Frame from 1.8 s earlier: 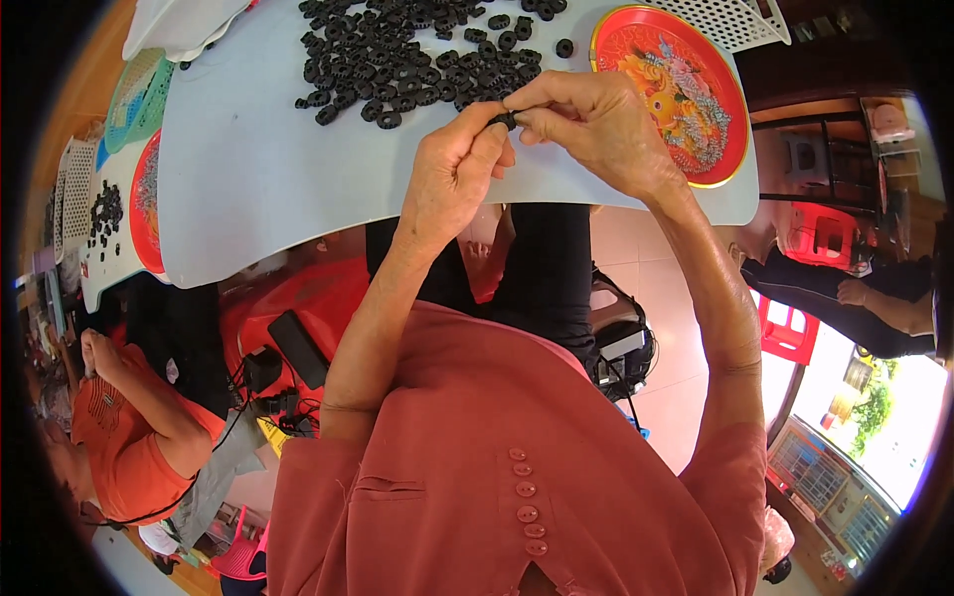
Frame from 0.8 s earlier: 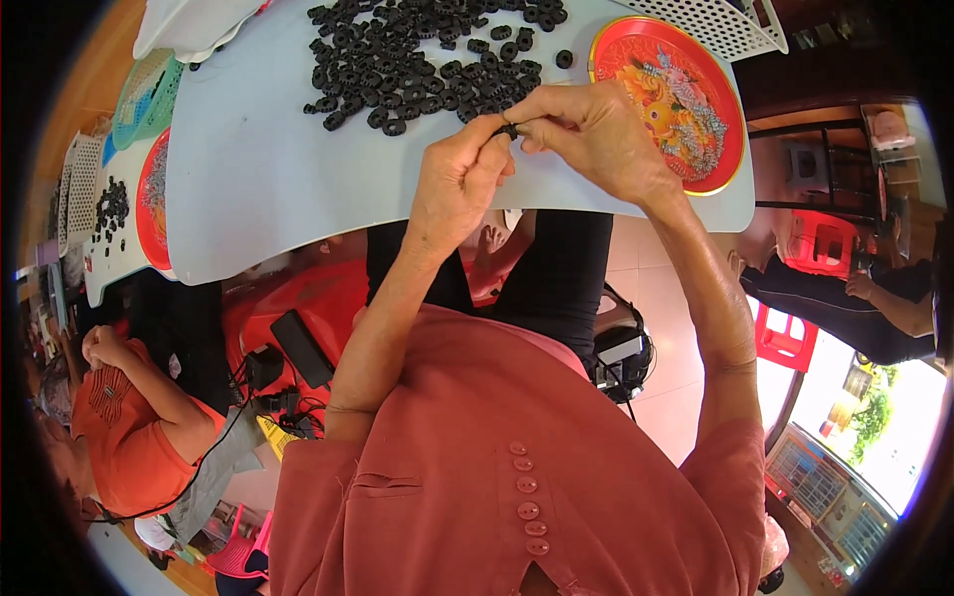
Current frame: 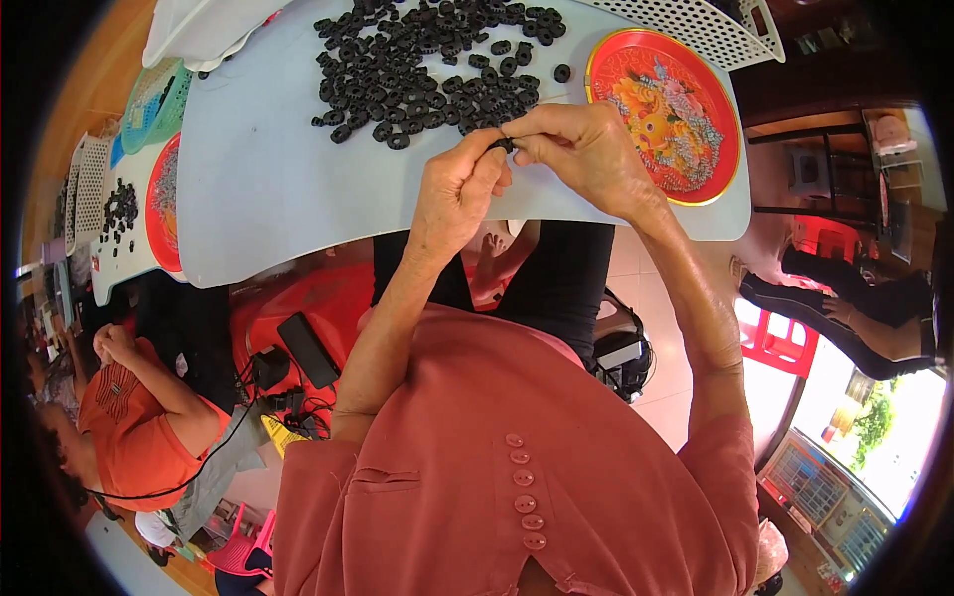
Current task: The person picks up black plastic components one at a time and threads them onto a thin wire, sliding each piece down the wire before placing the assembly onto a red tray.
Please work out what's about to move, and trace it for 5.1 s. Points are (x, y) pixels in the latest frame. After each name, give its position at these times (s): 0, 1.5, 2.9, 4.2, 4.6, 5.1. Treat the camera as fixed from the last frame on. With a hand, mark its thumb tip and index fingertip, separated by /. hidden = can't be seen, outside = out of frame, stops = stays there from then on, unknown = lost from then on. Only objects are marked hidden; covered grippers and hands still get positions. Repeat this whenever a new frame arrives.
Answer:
black plastic ring component: (505, 145) (500, 138) (492, 133) (490, 136) (493, 131) (495, 127)
left hand: (501, 152)/(509, 142) (500, 143)/(511, 136) (487, 142)/(502, 134) (491, 141)/(502, 133) (489, 141)/(502, 131) (478, 131)/(493, 127)
right hand: (525, 136)/(512, 129) (519, 142)/(507, 122) (515, 135)/(505, 117) (512, 138)/(501, 122) (516, 142)/(507, 113) (487, 151)/(494, 102)

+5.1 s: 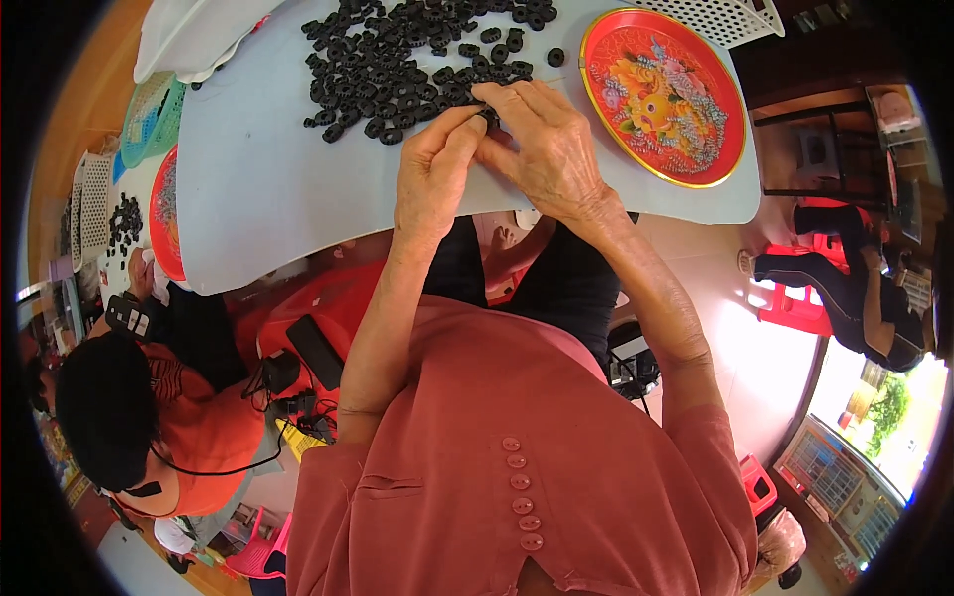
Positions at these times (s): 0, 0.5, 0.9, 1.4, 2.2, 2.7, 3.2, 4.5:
black plastic ring component: (487, 116) (491, 112) (496, 119) (495, 136) (503, 145) outside hidden hidden
black plastic ring component: hidden hidden hidden hidden hidden hidden (466, 2) outside
left hand: (471, 121)/(486, 116) (478, 119)/(498, 127) (483, 121)/(500, 131) (478, 123)/(503, 136) (489, 127)/(501, 160) (440, 128)/(468, 137) (476, 146)/(486, 143) (471, 149)/(475, 142)
right hand: (481, 141)/(484, 90) (487, 140)/(492, 91) (494, 145)/(490, 96) (497, 153)/(495, 109) (501, 166)/(502, 118) outside (464, 16)/outside outside

